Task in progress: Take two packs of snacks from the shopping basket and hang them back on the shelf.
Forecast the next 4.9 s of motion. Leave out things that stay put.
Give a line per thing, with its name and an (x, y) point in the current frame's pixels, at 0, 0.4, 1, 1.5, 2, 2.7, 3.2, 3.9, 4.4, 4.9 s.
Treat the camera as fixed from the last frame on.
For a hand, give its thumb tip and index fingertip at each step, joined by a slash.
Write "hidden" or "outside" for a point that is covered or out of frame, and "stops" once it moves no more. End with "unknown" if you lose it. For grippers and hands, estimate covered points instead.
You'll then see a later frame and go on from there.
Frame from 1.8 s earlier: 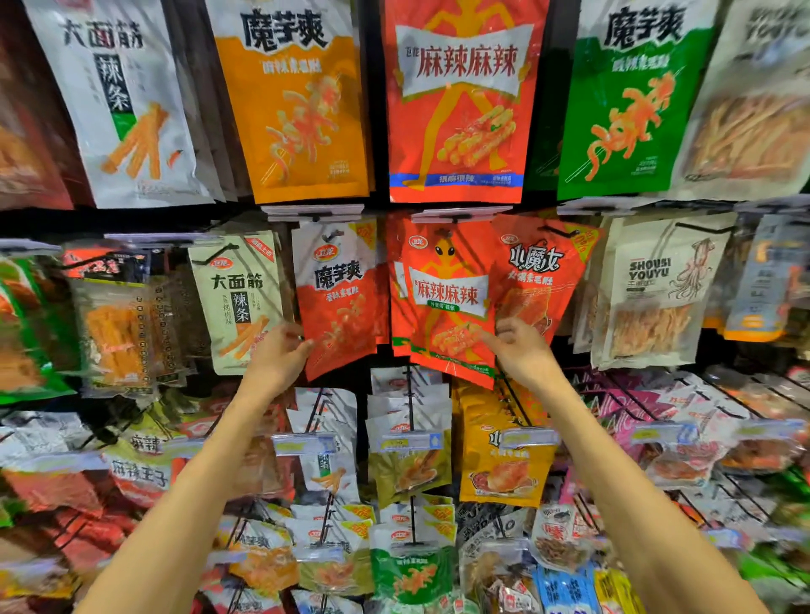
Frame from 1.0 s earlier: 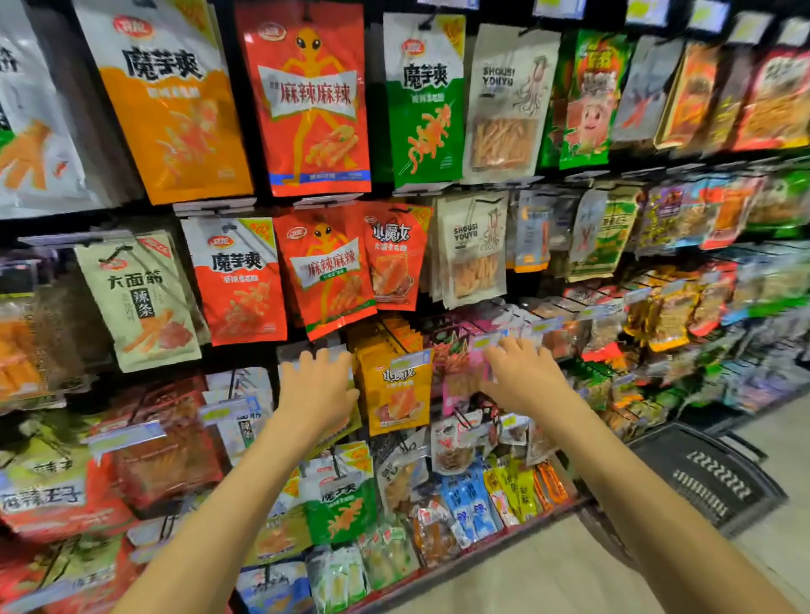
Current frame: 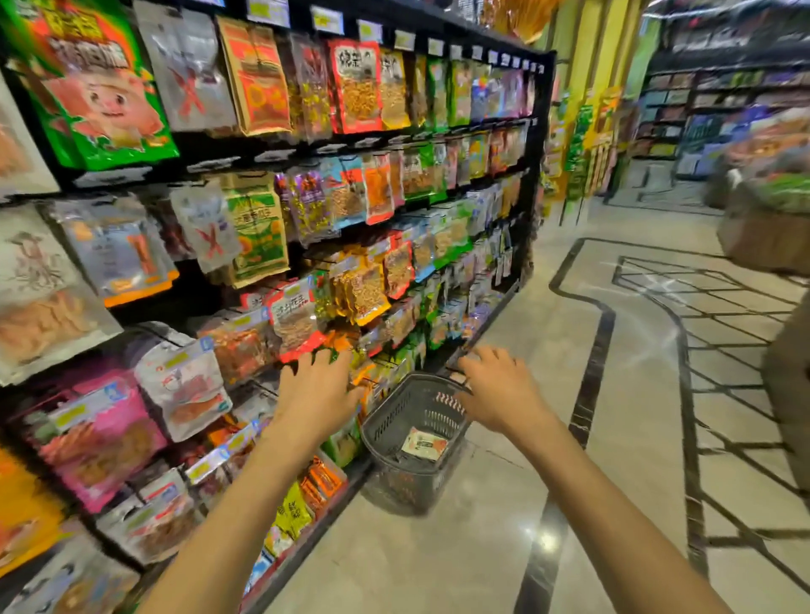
clear snack pack of orange strips with red-black header: hidden (404, 468) (404, 468) (404, 468) (404, 468) (403, 471) (408, 477) (412, 447) (406, 394) (430, 357)
pale green spicy gluten strip pack: (425, 444) (425, 444) (425, 444) (425, 444) (425, 444) (428, 444) (430, 447) (430, 423) (416, 371) (405, 320)
left hand: (364, 382)/(349, 352) (415, 332)/(400, 311) (420, 300)/(404, 290) (422, 315)/(408, 316) (414, 390)/(405, 394) (406, 472)/(397, 482) (415, 475)/(403, 495) (417, 448)/(413, 452) (419, 406)/(419, 395) (440, 361)/(436, 368)
right hand: (451, 389)/(461, 360) (479, 338)/(484, 319) (460, 299)/(458, 288) (452, 306)/(446, 301) (447, 373)/(443, 373) (431, 442)/(436, 440) (435, 448)/(439, 444) (434, 421)/(440, 421) (430, 367)/(428, 371) (423, 310)/(424, 310)

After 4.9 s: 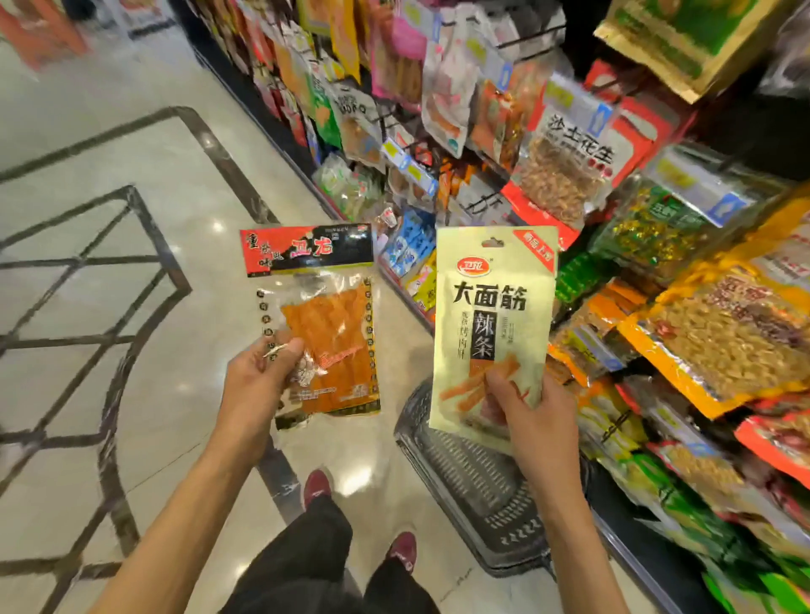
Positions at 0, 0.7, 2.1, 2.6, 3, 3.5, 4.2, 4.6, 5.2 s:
clear snack pack of orange strips with red-black header: (316, 323) outside outside outside outside outside outside outside outside
pale green spicy gluten strip pack: (491, 335) (117, 183) outside outside outside outside outside outside outside
left hand: (299, 338)/(307, 336) outside outside outside outside outside outside outside outside
right hand: (493, 372)/(491, 375) (132, 225)/(123, 207) outside outside outside outside outside outside outside

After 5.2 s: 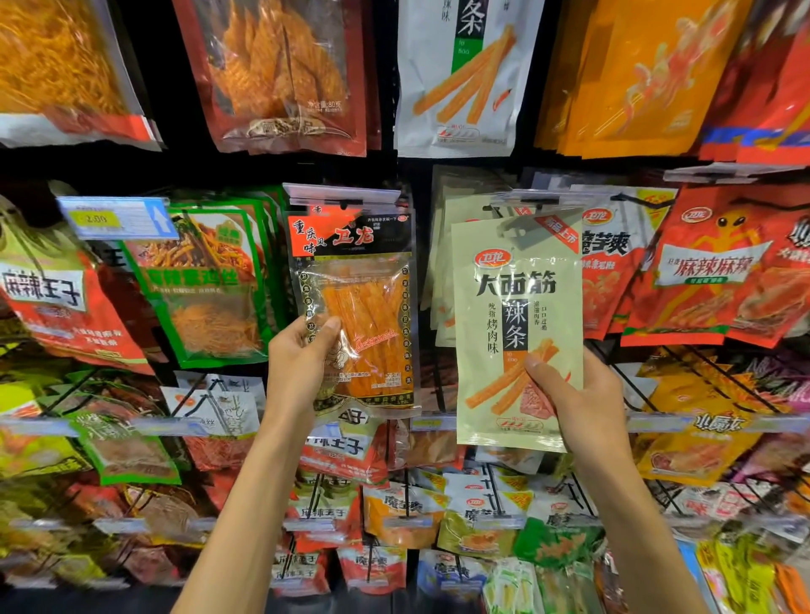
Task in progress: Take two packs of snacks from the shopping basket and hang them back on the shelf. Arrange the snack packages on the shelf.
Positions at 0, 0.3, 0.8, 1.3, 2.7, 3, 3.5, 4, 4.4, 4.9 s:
clear snack pack of orange strips with red-black header: (356, 311) (356, 309) (357, 289) (358, 289) (350, 294) (352, 295) (359, 295) stops
pale green spicy gluten strip pack: (518, 329) (517, 326) (512, 316) (503, 294) (486, 276) stops
left hand: (335, 315)/(329, 310) (336, 313)/(332, 308) (345, 285)/(330, 287) (340, 292)/(326, 289) (299, 313)/(274, 289) (338, 302)/(289, 256) (349, 299)/(320, 277) (351, 292)/(336, 279) (350, 290)/(333, 282) (350, 295)/(328, 288)
right hand: (533, 355)/(535, 341) (534, 351)/(534, 337) (528, 335)/(527, 317) (511, 309)/(511, 300) (408, 333)/(425, 303) (360, 310)/(419, 278) (369, 292)/(396, 277) (371, 289)/(404, 276) (374, 285)/(406, 276) (368, 290)/(396, 280)

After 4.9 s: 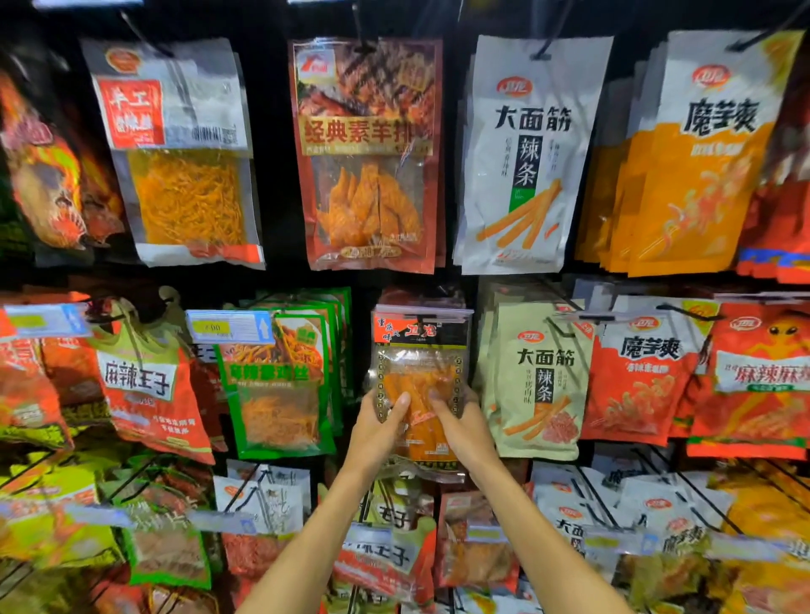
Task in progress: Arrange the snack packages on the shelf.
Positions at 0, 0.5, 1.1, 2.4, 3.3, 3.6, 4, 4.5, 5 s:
left hand: (411, 394)/(386, 383) (410, 392)/(371, 387) (409, 433)/(381, 380) (547, 384)/(489, 355) (529, 375)/(503, 371) (535, 379)/(508, 375) (532, 386)/(513, 380) (539, 444)/(514, 429) (624, 444)/(596, 422)
right hand: (427, 389)/(450, 378) (426, 388)/(454, 380) (462, 431)/(482, 399) (556, 382)/(574, 362) (552, 369)/(558, 363) (557, 375)/(567, 371) (560, 385)/(573, 385) (596, 426)/(603, 407) (690, 448)/(695, 426)

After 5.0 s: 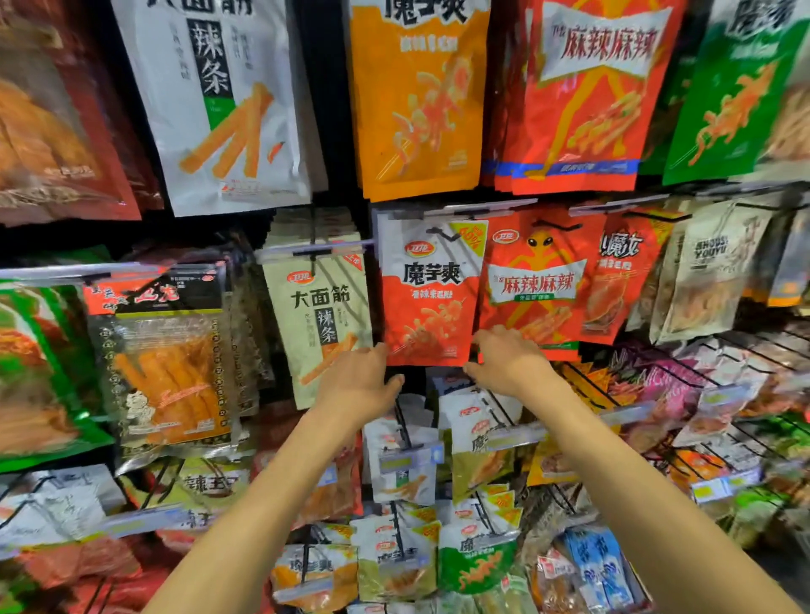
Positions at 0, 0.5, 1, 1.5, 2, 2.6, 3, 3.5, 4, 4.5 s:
left hand: (401, 373)/(384, 354) (426, 325)/(370, 307) (435, 293)/(394, 295) (421, 292)/(408, 303) (413, 295)/(399, 306) (415, 292)/(401, 299) (409, 298)/(369, 298) (423, 321)/(386, 295) (429, 357)/(413, 333) (471, 347)/(453, 325)
right hand: (462, 364)/(475, 341) (461, 333)/(477, 308) (463, 283)/(465, 279) (446, 284)/(460, 290) (441, 281)/(465, 290) (444, 275)/(464, 286) (443, 283)/(460, 293) (455, 318)/(459, 313) (460, 366)/(464, 339) (517, 349)/(519, 328)

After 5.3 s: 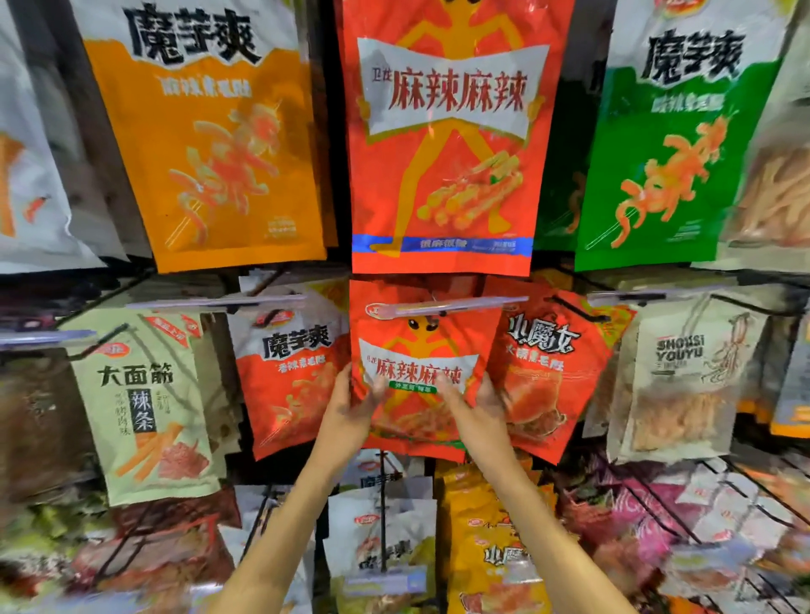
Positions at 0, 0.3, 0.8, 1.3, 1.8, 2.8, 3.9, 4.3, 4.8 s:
small red hotpot snack pack with yellow corner: (551, 365) (551, 365) (551, 365) (551, 365) (551, 365) (551, 365) (521, 352) (524, 352) (531, 353)
left hand: (387, 380)/(371, 363) (395, 385)/(377, 372) (398, 370)/(368, 364) (391, 384)/(371, 374) (374, 435)/(365, 401) (526, 467)/(497, 420) (505, 369)/(447, 348) (508, 363)/(480, 347) (517, 360)/(486, 357)
right hand: (437, 374)/(468, 359) (445, 371)/(472, 360) (444, 363)/(481, 359) (450, 370)/(483, 363) (464, 407)/(484, 384) (600, 483)/(608, 448) (551, 343)/(554, 341) (561, 340)/(577, 341) (553, 354)/(541, 350)

